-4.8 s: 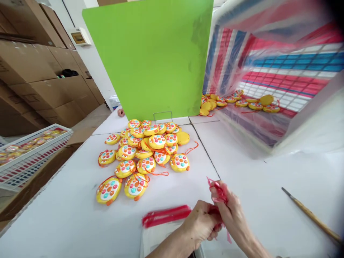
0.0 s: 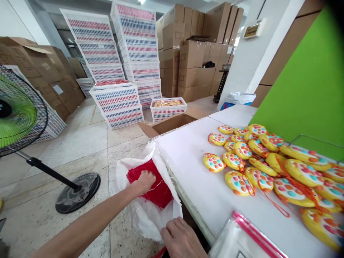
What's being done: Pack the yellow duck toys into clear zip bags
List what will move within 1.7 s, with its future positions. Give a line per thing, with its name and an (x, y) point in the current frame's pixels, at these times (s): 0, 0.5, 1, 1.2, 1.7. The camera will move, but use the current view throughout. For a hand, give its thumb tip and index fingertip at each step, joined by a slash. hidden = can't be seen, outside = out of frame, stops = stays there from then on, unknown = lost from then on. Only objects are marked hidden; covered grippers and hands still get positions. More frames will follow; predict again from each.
right hand: (162, 235)/(166, 241) (167, 237)/(168, 242) (164, 239)/(168, 242) (166, 240)/(169, 244) (168, 242)/(170, 247)

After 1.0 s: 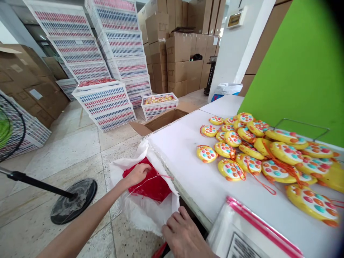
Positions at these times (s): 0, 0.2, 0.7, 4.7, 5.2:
white woven sack with red contents: (146, 189) (146, 189) (146, 190) (152, 158) (152, 158)
yellow duck toy: (232, 170) (232, 170) (232, 170) (241, 173) (259, 177)
yellow duck toy: (206, 153) (206, 153) (206, 153) (221, 157) (233, 159)
left hand: (152, 174)/(152, 174) (147, 171)/(149, 174) (145, 173)/(146, 177) (243, 181)/(227, 155) (259, 182)/(238, 156)

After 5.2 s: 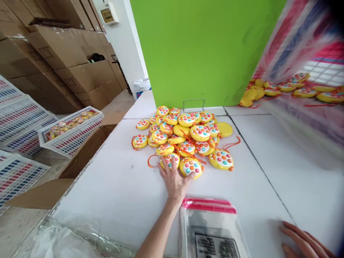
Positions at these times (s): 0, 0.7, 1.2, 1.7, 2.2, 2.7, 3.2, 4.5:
yellow duck toy: (191, 168) (192, 169) (197, 179) (215, 195) (242, 199) (252, 222) (247, 227) (232, 252)
clear bag with pink seal: (212, 231) (212, 231) (212, 231) (212, 231) (212, 231) (212, 231) (217, 243) (225, 241)
left hand: (193, 170)/(172, 156) (198, 248)/(182, 214) (179, 179)/(182, 179) (215, 189)/(216, 196) (210, 232)/(214, 216) (211, 230)/(216, 232) (214, 222)/(218, 229) (203, 205)/(205, 216)

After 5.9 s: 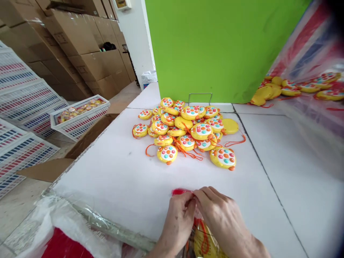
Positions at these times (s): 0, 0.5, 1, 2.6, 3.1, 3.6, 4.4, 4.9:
yellow duck toy: (207, 242) (210, 234) (217, 243) (95, 124) hidden hidden hidden hidden
yellow duck toy: (223, 157) (223, 157) (223, 157) (223, 157) (223, 157) (241, 177) (238, 183) (225, 206)
clear bag with pink seal: (204, 233) (208, 224) (216, 237) (89, 124) hidden hidden hidden hidden
clear bag with pink seal: hidden hidden hidden (204, 232) (204, 232) (204, 232) (202, 221) (204, 231)
pink plastic strip: (196, 202) (234, 198) (262, 195) (296, 207) stops
left hand: (196, 201)/(201, 211) (191, 195)/(195, 203) (194, 200)/(194, 202) (77, 126)/(56, 111) (201, 223)/(207, 207) (200, 216)/(206, 223) (202, 215)/(206, 225) (211, 210)/(216, 193)

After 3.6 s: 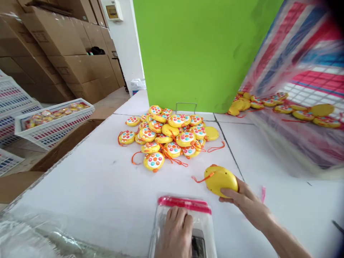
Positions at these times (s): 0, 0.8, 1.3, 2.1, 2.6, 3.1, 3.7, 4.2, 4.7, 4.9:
yellow duck toy: (221, 181) (217, 187) (207, 210) (211, 201) (208, 201) (205, 201) (203, 230) outside outside outside
clear bag with pink seal: (185, 229) (187, 229) (188, 239) (188, 239) (188, 239) (189, 241) (188, 243) (196, 248) (192, 249) (192, 250)
pink plastic strip: hidden hidden hidden hidden hidden hidden hidden (193, 217) (217, 214) (226, 212)
left hand: (186, 225)/(191, 231) (188, 223)/(191, 234) (195, 216)/(199, 198) (188, 231)/(191, 215) (186, 225)/(192, 217) (194, 227)/(196, 232) (173, 215)/(173, 219) (184, 209)/(184, 220) (187, 211)/(194, 221) (187, 211)/(190, 227)
right hand: (222, 186)/(215, 172) (223, 194)/(221, 179) (209, 217)/(205, 200) (222, 200)/(214, 191) unknown

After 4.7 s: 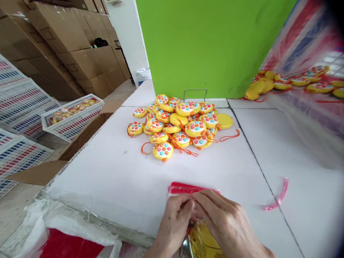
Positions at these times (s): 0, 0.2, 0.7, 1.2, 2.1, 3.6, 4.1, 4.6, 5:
yellow duck toy: (205, 242) (205, 243) (213, 236) (214, 238) (215, 238) hidden hidden hidden hidden
yellow duck toy: (196, 128) (196, 128) (196, 128) (196, 128) (196, 128) (209, 143) (219, 190) (212, 197) (207, 202)
clear bag with pink seal: (203, 235) (203, 236) (209, 226) (211, 228) (210, 232) hidden hidden hidden hidden
clear bag with pink seal: hidden hidden hidden hidden hidden (192, 196) (192, 196) (192, 196) (192, 224)
pink plastic strip: (229, 202) (239, 202) (258, 201) (267, 203) (289, 208) stops
left hand: (197, 198)/(205, 208) (198, 199)/(200, 214) (190, 194)/(192, 203) (191, 197)/(192, 202) (182, 198)/(184, 206) unknown
right hand: (201, 204)/(197, 211) (206, 203)/(200, 212) (271, 197)/(271, 197) unknown

